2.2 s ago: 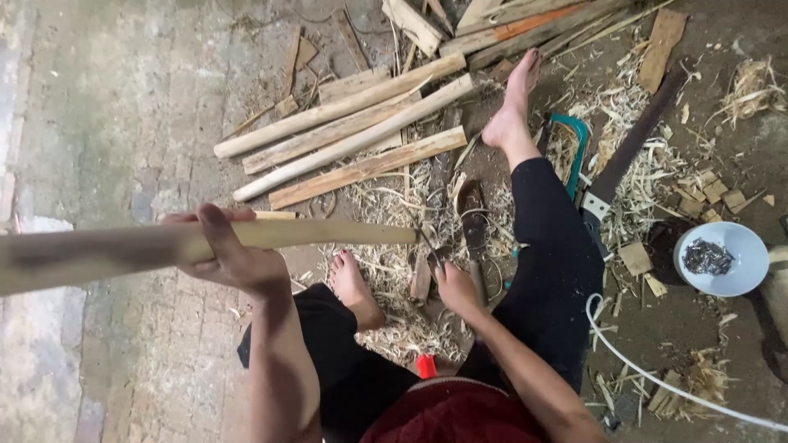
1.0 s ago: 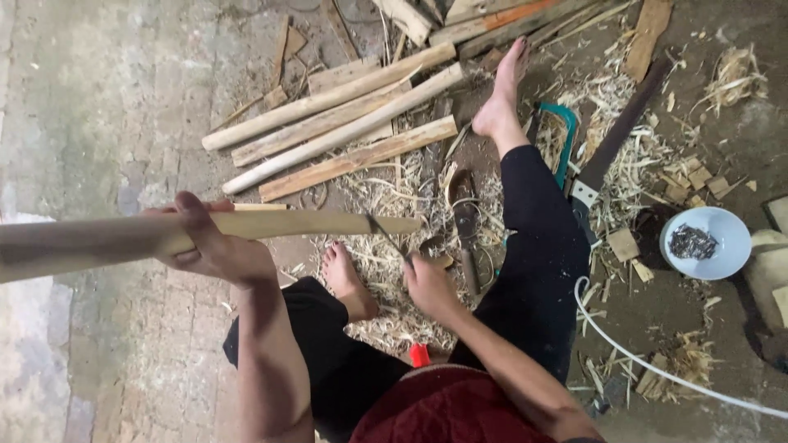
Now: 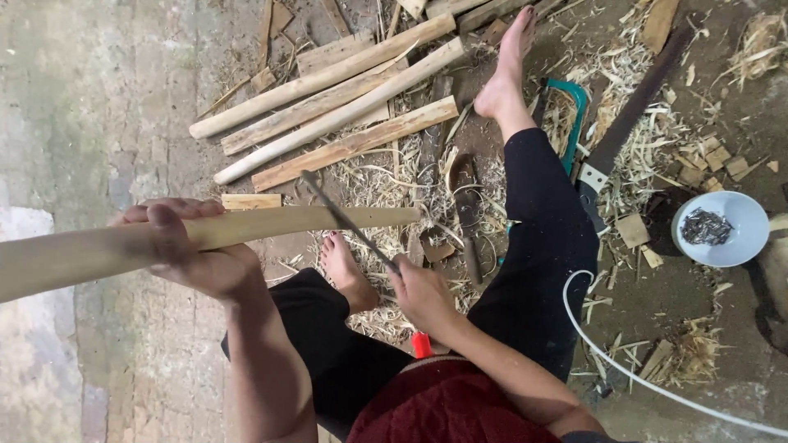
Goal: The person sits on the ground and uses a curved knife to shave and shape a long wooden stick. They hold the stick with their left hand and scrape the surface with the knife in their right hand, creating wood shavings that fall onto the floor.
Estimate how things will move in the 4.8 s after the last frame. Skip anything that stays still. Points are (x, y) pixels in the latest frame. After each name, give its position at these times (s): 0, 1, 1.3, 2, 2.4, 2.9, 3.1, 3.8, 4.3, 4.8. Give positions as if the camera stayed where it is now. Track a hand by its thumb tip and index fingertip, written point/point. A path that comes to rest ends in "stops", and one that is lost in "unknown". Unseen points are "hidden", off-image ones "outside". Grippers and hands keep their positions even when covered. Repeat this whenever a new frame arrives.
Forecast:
long shaved wooden stick: (203, 234) (221, 228) (213, 240) (226, 232) (218, 233) (208, 236) (214, 229) (233, 239) (238, 241) (220, 235)
curved knife with long handle: (369, 245) (387, 242) (401, 243) (400, 243) (394, 245) (425, 242) (387, 244) (414, 246) (383, 254) (405, 233)
left hand: (158, 215)/(143, 211) (169, 232)/(163, 196) (168, 219)/(151, 213) (173, 215)/(153, 201) (182, 238)/(167, 200) (192, 228)/(218, 216) (151, 204)/(163, 211) (181, 223)/(157, 204) (193, 225)/(163, 211) (177, 221)/(156, 211)
right hand: (392, 270)/(397, 277) (401, 262)/(401, 261) (410, 258)/(411, 257) (414, 263)/(413, 250) (405, 265)/(407, 255) (429, 257)/(434, 272) (402, 263)/(401, 262) (418, 253)/(419, 276) (402, 278)/(400, 284) (394, 258)/(394, 263)

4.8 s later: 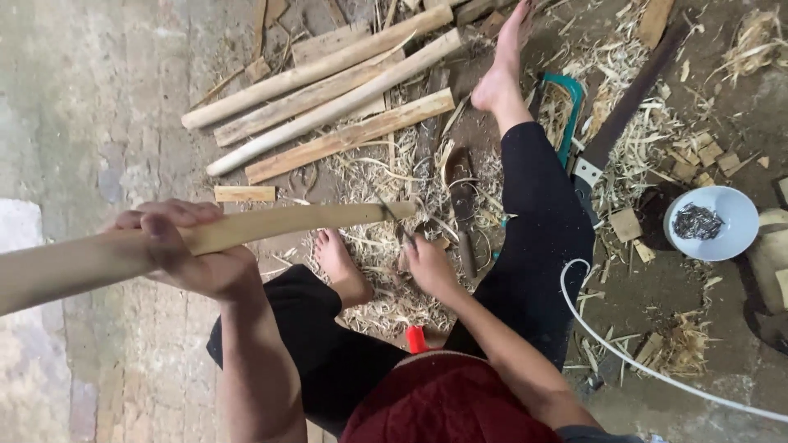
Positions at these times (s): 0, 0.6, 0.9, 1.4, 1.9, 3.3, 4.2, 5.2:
long shaved wooden stick: (207, 237) (209, 237) (214, 225) (214, 234) (216, 230) (218, 215) stops
curved knife with long handle: (400, 229) (392, 233) (378, 236) (374, 241) (407, 227) (372, 237) (377, 242) (388, 232)
left hand: (160, 224)/(138, 213) (141, 223)/(116, 205) (131, 231)/(107, 209) (152, 243)/(115, 205) (145, 235)/(117, 212) (183, 220)/(143, 181) (177, 209)/(156, 199) (155, 203)/(127, 196)
right hand: (389, 255)/(389, 259) (391, 254)/(390, 253) (394, 258)/(393, 254) (392, 264)/(393, 267) (414, 240)/(415, 260) (387, 260)/(388, 270) (387, 255)/(392, 272) (397, 250)/(398, 250)

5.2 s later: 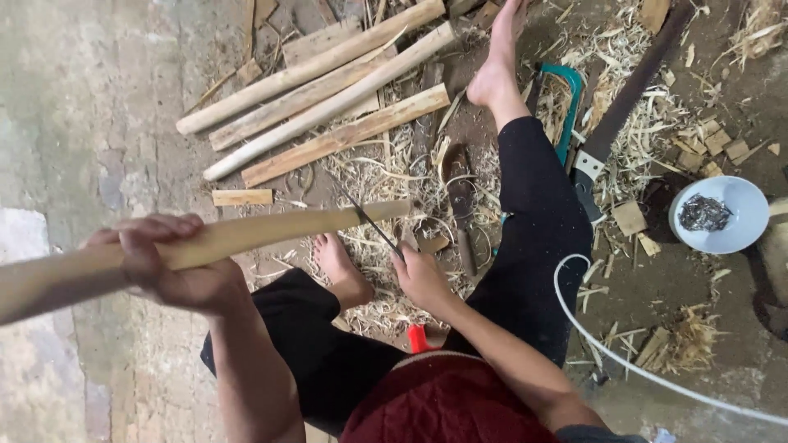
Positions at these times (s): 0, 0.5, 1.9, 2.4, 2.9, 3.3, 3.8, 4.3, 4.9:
long shaved wooden stick: (207, 244) (190, 245) (183, 251) (182, 261) (171, 263) (180, 283) (216, 374) (233, 418) (238, 381)
curved knife with long handle: (384, 237) (369, 234) (341, 257) (409, 251) (359, 274) (377, 263) (426, 252) (459, 321) (459, 321)
left hand: (136, 234)/(106, 229) (115, 237)/(88, 224) (102, 253)/(100, 234) (95, 299)/(95, 229) (128, 245)/(127, 239) (150, 256)/(143, 263) (234, 346)/(212, 353) (265, 386)/(241, 389) (224, 378)/(185, 394)
right hand: (394, 256)/(395, 255) (387, 256)/(386, 255) (377, 278)/(375, 294) (410, 238)/(400, 248) (374, 273)/(379, 289) (386, 269)/(389, 276) (429, 257)/(445, 249) (515, 187)/(522, 179) (528, 178)/(523, 167)

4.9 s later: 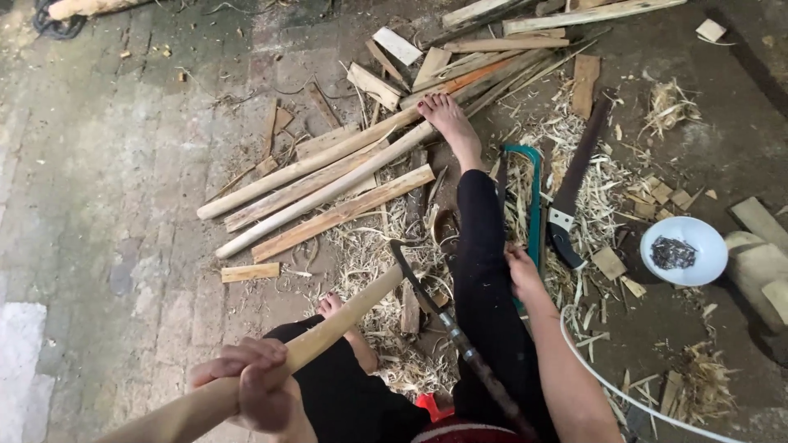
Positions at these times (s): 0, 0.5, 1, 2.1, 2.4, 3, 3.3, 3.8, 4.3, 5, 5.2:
long shaved wooden stick: (271, 367) (278, 370) (287, 361) (262, 363) (255, 365) (255, 367) (254, 354) (217, 362) (225, 315) (207, 317) (193, 315)
curved knife with long handle: (447, 322) (447, 322) (447, 322) (447, 322) (447, 322) (447, 322) (447, 322) (438, 295) (379, 312) (412, 302) (405, 311)
left hand: (259, 364)/(228, 369) (251, 364)/(233, 369) (220, 378)/(214, 387) (226, 352)/(212, 359) (227, 351)/(217, 359) (208, 357)/(191, 363) (216, 350)/(202, 355) (224, 338)/(212, 337) (211, 298)/(204, 303) (200, 293)/(191, 300) (212, 288)/(204, 300)
right hand: (507, 254)/(502, 246) (520, 255)/(517, 246) (473, 313)/(472, 285) (497, 212)/(498, 213) (507, 222)/(509, 227) (522, 222)/(525, 230) (520, 230)/(523, 228) (425, 285)/(425, 290) (385, 333)/(385, 340) (415, 299)/(420, 311) (418, 298)/(421, 313)

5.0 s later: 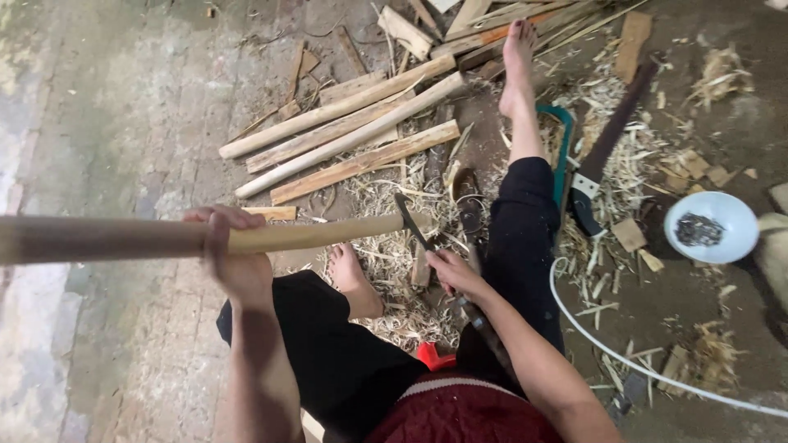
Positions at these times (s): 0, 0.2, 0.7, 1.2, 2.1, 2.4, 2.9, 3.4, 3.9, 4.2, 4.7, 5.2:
long shaved wooden stick: (222, 239) (207, 234) (209, 228) (204, 213) (185, 223) (188, 224) (192, 232) (169, 250) (161, 235) (155, 243) (155, 250) (160, 247)
curved knife with long handle: (428, 249) (423, 250) (434, 236) (388, 228) (381, 249) (394, 241) (389, 247) (388, 248) (435, 218) (448, 220) (431, 214) (348, 263)
left hand: (215, 214)/(206, 219) (228, 209)/(219, 221) (231, 201)/(225, 207) (221, 193)/(209, 187) (210, 208)/(204, 205) (192, 215)/(185, 204) (198, 209)/(187, 215) (186, 220)/(180, 227) (198, 201)/(189, 208) (193, 207)/(187, 215) (157, 233)/(154, 230) (174, 222)/(157, 222)
right hand: (428, 253)/(431, 266) (431, 252)/(432, 268) (441, 239)/(441, 253) (398, 254)/(405, 255) (397, 269)/(405, 265) (415, 252)/(401, 262) (409, 265)/(406, 270) (408, 274)/(409, 270) (459, 235)/(470, 230) (469, 236)/(481, 230) (454, 217)/(449, 239) (381, 289)/(379, 297)

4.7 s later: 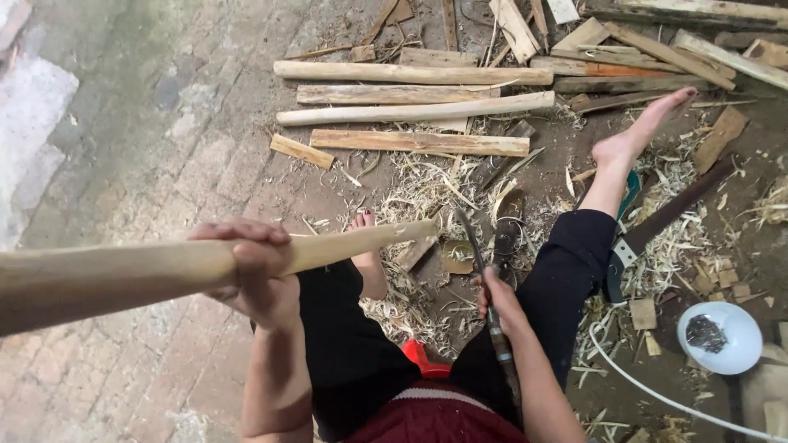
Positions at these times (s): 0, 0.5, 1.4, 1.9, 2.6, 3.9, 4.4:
long shaved wooden stick: (228, 263) (238, 264) (221, 253) (225, 238) (226, 225) (240, 236) (244, 247)
curved knife with long handle: (481, 267) (391, 301) (412, 275) (417, 269) (425, 263) (422, 273) (419, 285)
left hand: (241, 248)/(228, 234) (259, 234)/(242, 231) (233, 215)/(223, 227) (236, 199)/(229, 212) (229, 187)/(219, 201) (260, 216)/(243, 211) (274, 230)/(264, 226)
right hand: (489, 267)/(474, 284) (411, 329)/(406, 336) (425, 290)/(423, 310) (424, 279)/(424, 302) (425, 273)/(425, 291) (432, 290)/(427, 304) (428, 299)/(422, 320)

